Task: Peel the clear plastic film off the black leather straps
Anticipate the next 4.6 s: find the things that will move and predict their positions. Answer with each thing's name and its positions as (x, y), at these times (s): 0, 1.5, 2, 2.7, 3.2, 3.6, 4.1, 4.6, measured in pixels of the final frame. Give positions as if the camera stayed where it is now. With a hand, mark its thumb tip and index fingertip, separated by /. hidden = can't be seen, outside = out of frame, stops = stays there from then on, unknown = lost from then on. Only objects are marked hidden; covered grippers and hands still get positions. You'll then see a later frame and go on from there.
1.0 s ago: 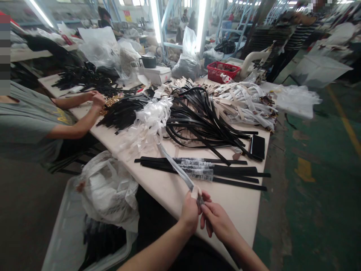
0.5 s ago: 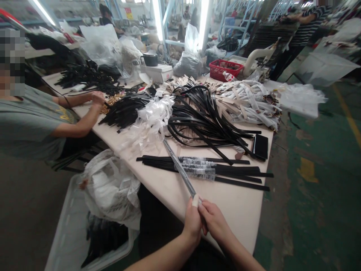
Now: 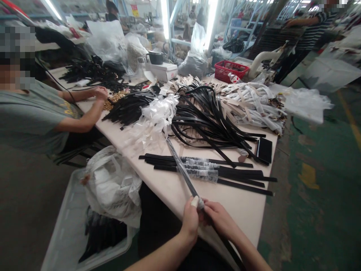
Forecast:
black leather strap with clear plastic film: (204, 210) (190, 176) (197, 159) (186, 161) stops
black leather strap: hidden hidden hidden hidden (195, 195) (188, 200) (181, 199) (181, 185)
clear plastic film sleeve: hidden hidden hidden (177, 146) (167, 143) (174, 159) (172, 168) (187, 153)
left hand: (198, 197)/(203, 202) (191, 179)/(192, 187) (200, 166)/(200, 156) (184, 156)/(183, 148) (169, 148)/(169, 148) (178, 169)/(173, 162) (178, 181)/(177, 169) (168, 184)/(168, 184)
right hand: (204, 200)/(203, 211) (264, 141)/(259, 138) (244, 153)/(245, 151) unknown

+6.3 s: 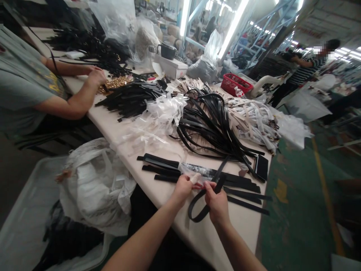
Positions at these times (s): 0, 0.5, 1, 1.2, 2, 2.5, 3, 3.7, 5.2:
black leather strap: hidden (214, 237) (214, 237) (216, 242) (209, 210) (210, 211) (215, 212) (233, 168) (226, 201)
clear plastic film sleeve: (190, 174) (176, 167) (182, 169) (185, 174) (186, 171) (192, 175) (182, 159) (209, 130) (203, 160)
left hand: (201, 177)/(202, 181) (191, 173)/(192, 178) (192, 175)/(193, 183) (192, 181)/(192, 192) (189, 179)/(189, 194) (196, 188)/(194, 203) (194, 175)/(194, 187) (225, 131)/(234, 140) (226, 186)/(235, 194)

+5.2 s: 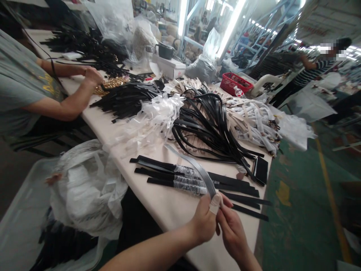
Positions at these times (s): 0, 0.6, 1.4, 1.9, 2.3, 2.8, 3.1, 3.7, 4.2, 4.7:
black leather strap: (218, 209) (217, 219) (215, 219) (218, 220) (214, 217) (215, 230) (218, 248) (201, 246) (197, 247) (198, 254)
clear plastic film sleeve: (195, 164) (183, 169) (186, 170) (186, 173) (185, 172) (179, 170) (197, 180) (178, 161) (180, 176) (180, 174)
left hand: (217, 193)/(228, 202) (208, 189)/(216, 198) (209, 196)/(221, 212) (215, 200)/(225, 210) (208, 195)/(218, 207) (200, 192)/(206, 204) (220, 223)/(222, 236) (184, 164)/(189, 171) (179, 164)/(185, 168) (177, 164)/(184, 166)
right hand: (216, 212)/(210, 218) (215, 216)/(213, 230) (215, 218)/(215, 239) (216, 220)/(217, 237) (212, 215)/(211, 230) (220, 205)/(214, 205) (192, 168)/(188, 173) (184, 183)/(182, 195) stops

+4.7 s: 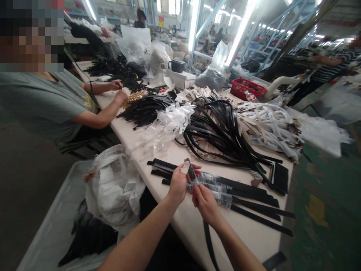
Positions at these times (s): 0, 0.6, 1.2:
left hand: (189, 164)/(195, 167) (193, 175)/(199, 177) (200, 176)/(204, 179)
right hand: (196, 185)/(193, 195) (194, 185)/(192, 194) (197, 157)/(195, 161)

